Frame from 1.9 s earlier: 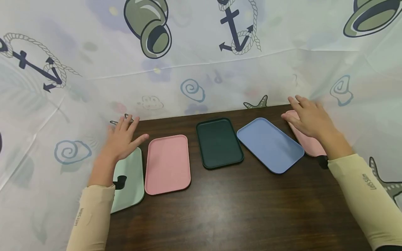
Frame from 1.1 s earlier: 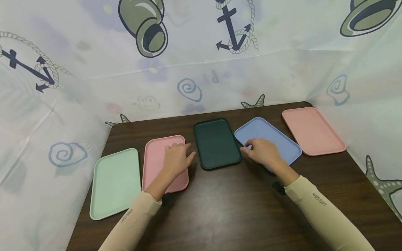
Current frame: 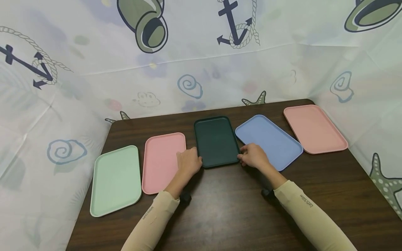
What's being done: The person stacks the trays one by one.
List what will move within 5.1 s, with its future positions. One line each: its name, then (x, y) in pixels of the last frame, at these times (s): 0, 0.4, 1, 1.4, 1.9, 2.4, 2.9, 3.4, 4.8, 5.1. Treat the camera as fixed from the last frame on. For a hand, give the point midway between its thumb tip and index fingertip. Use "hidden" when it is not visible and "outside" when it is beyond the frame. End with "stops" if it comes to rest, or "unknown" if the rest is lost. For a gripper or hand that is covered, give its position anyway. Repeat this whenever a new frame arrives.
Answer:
dark green tray: (217, 142) (216, 138) (216, 135) (216, 137) (219, 133) stops
pink tray: (165, 162) (165, 162) (165, 162) (165, 162) (165, 162) (165, 162) (165, 162) (170, 162) (173, 162) (177, 158)
left hand: (194, 156) (192, 153) (191, 152) (192, 150) (193, 148) (169, 161) (145, 169) (146, 178) (151, 183) (156, 179)
right hand: (233, 153) (232, 150) (231, 147) (230, 147) (231, 147) (223, 151) (194, 171) (187, 172) (196, 169) (200, 165)

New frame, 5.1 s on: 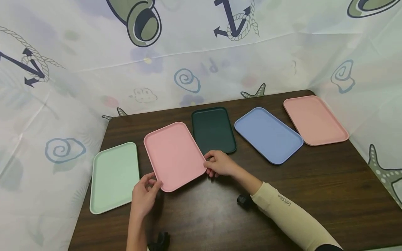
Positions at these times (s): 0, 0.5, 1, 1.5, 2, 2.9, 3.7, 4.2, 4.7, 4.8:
pink tray: (175, 156) (184, 149) (194, 142) (204, 137) (209, 134) (212, 132) stops
left hand: (154, 177) (161, 168) (172, 159) (180, 151) (184, 147) (188, 143) (189, 143) (191, 146) (193, 156) (193, 158)
right hand: (198, 163) (205, 157) (214, 152) (222, 149) (226, 147) (228, 144) stops

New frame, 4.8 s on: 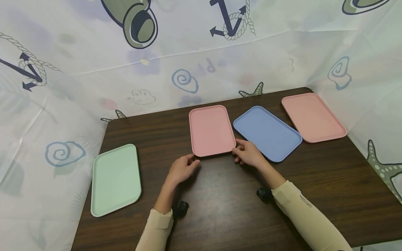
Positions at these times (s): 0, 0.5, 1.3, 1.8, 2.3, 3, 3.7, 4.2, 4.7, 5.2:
blue tray: (268, 134) (268, 134) (268, 134) (268, 134) (269, 135) (270, 140) (268, 145) (255, 147) (230, 155) (219, 157)
left hand: (193, 158) (210, 170) (252, 163) (257, 158) (256, 158) (251, 161) (243, 165) (230, 171) (208, 181) (196, 181)
right hand: (229, 144) (246, 154) (296, 139) (293, 135) (292, 141) (293, 154) (290, 163) (278, 167) (255, 173) (243, 176)

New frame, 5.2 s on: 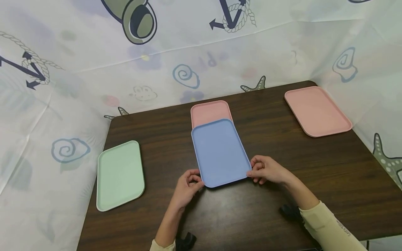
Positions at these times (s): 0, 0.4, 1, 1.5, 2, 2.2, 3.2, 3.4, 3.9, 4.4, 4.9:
blue tray: (220, 153) (219, 148) (217, 139) (214, 133) (215, 129) (214, 128) (214, 125) stops
left hand: (197, 177) (194, 171) (191, 159) (189, 151) (189, 146) (189, 145) (190, 143) (190, 142) (191, 142) (191, 144) (186, 153)
right hand: (244, 171) (241, 166) (237, 156) (233, 149) (232, 146) (232, 145) (231, 140) (231, 139) stops

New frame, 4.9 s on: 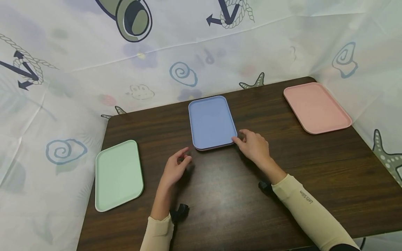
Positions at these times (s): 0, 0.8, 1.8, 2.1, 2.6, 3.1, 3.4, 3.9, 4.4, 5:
mint green tray: (119, 175) (119, 175) (119, 175) (119, 175) (119, 175) (119, 175) (120, 177) (122, 183) (129, 183) (159, 170)
left hand: (185, 152) (148, 182) (82, 212) (84, 208) (88, 204) (92, 203) (93, 206) (98, 210) (111, 210) (141, 198)
right hand: (230, 135) (182, 165) (151, 184) (146, 184) (140, 185) (137, 186) (138, 186) (142, 188) (150, 181) (185, 176)

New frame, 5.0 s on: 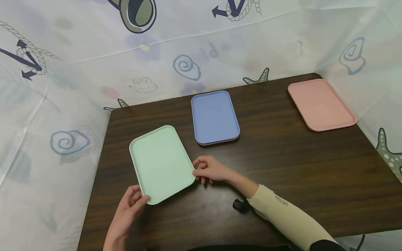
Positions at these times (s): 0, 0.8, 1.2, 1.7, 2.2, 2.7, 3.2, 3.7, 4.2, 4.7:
mint green tray: (161, 164) (214, 151) (222, 148) (221, 143) (219, 137) (216, 130) (215, 124) (215, 121) (215, 118) (215, 116)
left hand: (143, 191) (191, 176) (197, 169) (196, 164) (194, 155) (192, 146) (190, 140) (189, 136) (190, 133) (190, 131)
right hand: (187, 170) (238, 167) (243, 164) (242, 159) (240, 151) (236, 142) (234, 136) (233, 133) (233, 129) (233, 127)

